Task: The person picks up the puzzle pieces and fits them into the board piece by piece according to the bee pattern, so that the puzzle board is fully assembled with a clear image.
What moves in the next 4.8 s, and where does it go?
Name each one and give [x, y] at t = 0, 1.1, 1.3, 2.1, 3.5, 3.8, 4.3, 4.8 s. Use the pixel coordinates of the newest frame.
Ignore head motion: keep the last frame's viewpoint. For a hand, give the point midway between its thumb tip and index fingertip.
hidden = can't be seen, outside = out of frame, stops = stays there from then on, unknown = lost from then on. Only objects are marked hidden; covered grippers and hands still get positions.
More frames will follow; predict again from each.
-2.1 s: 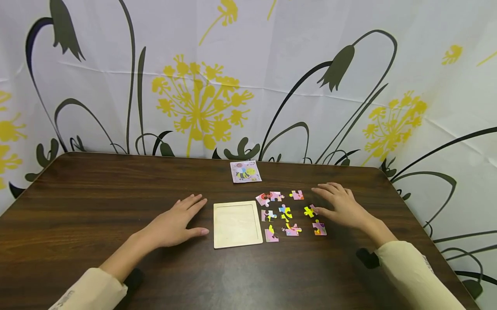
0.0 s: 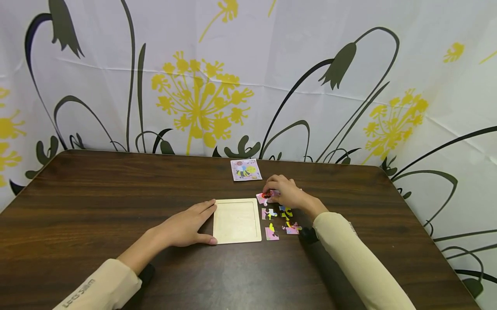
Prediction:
pink corner puzzle piece with half a red circle: [263, 198] [265, 193] [264, 193] [238, 206] [223, 209] stops
right hand: [255, 197] [257, 194] [257, 193] [233, 205] [218, 209] [218, 208] [219, 207] [229, 202]

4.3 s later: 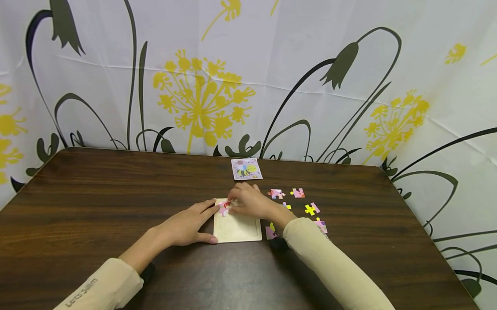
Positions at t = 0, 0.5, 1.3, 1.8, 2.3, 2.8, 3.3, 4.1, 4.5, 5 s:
right hand: [220, 206] [230, 201] [257, 191] [267, 193] [268, 194] [268, 194] [268, 195] [269, 195] [270, 193] [263, 193]

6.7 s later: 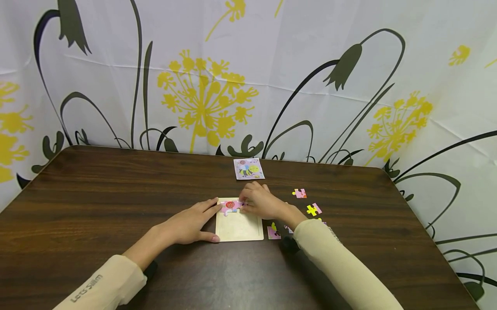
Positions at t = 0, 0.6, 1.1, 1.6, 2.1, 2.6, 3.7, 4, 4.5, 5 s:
right hand: [231, 206] [230, 207] [230, 207] [230, 208] [231, 207] [234, 203] [275, 189] [286, 188] [292, 192] [292, 193]

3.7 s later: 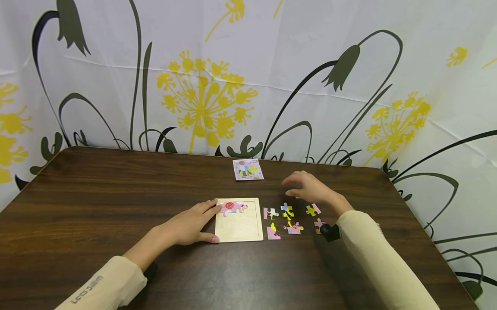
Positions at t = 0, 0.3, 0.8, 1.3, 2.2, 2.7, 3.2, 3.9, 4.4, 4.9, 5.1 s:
pink corner puzzle piece with yellow tabs: [299, 194] [299, 194] [299, 194] [299, 194] [299, 193] [297, 194] [297, 193] [297, 193] [295, 194] [283, 195] [278, 196]
right hand: [274, 189] [285, 188] [291, 193] [291, 193] [293, 195] [287, 194] [289, 195] [290, 195] [288, 195] [277, 197] [271, 198]

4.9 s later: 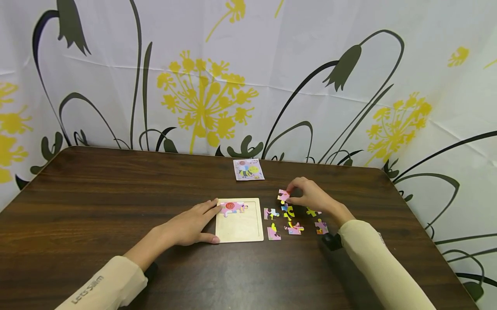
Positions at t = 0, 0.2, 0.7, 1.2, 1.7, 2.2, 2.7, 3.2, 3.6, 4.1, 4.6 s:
pink corner puzzle piece with yellow tabs: [283, 195] [278, 197] [258, 202] [251, 206] stops
right hand: [277, 197] [271, 198] [253, 202] [244, 205] [243, 205] [240, 207] [241, 207] [242, 207] [242, 207] [242, 207] [253, 203]

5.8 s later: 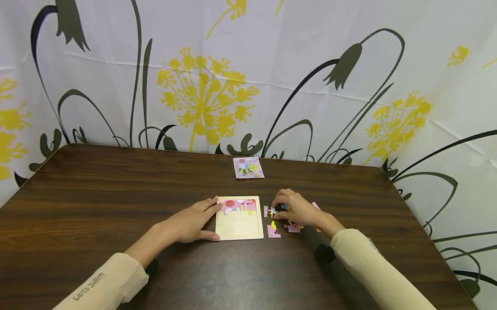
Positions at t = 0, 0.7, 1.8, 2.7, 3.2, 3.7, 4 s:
pink, pale blue and yellow edge puzzle piece: [270, 211] [270, 211] [270, 210] [271, 209] [266, 204] [246, 207] [233, 212]
right hand: [263, 213] [262, 212] [261, 212] [264, 209] [259, 205] [241, 207] [229, 212]

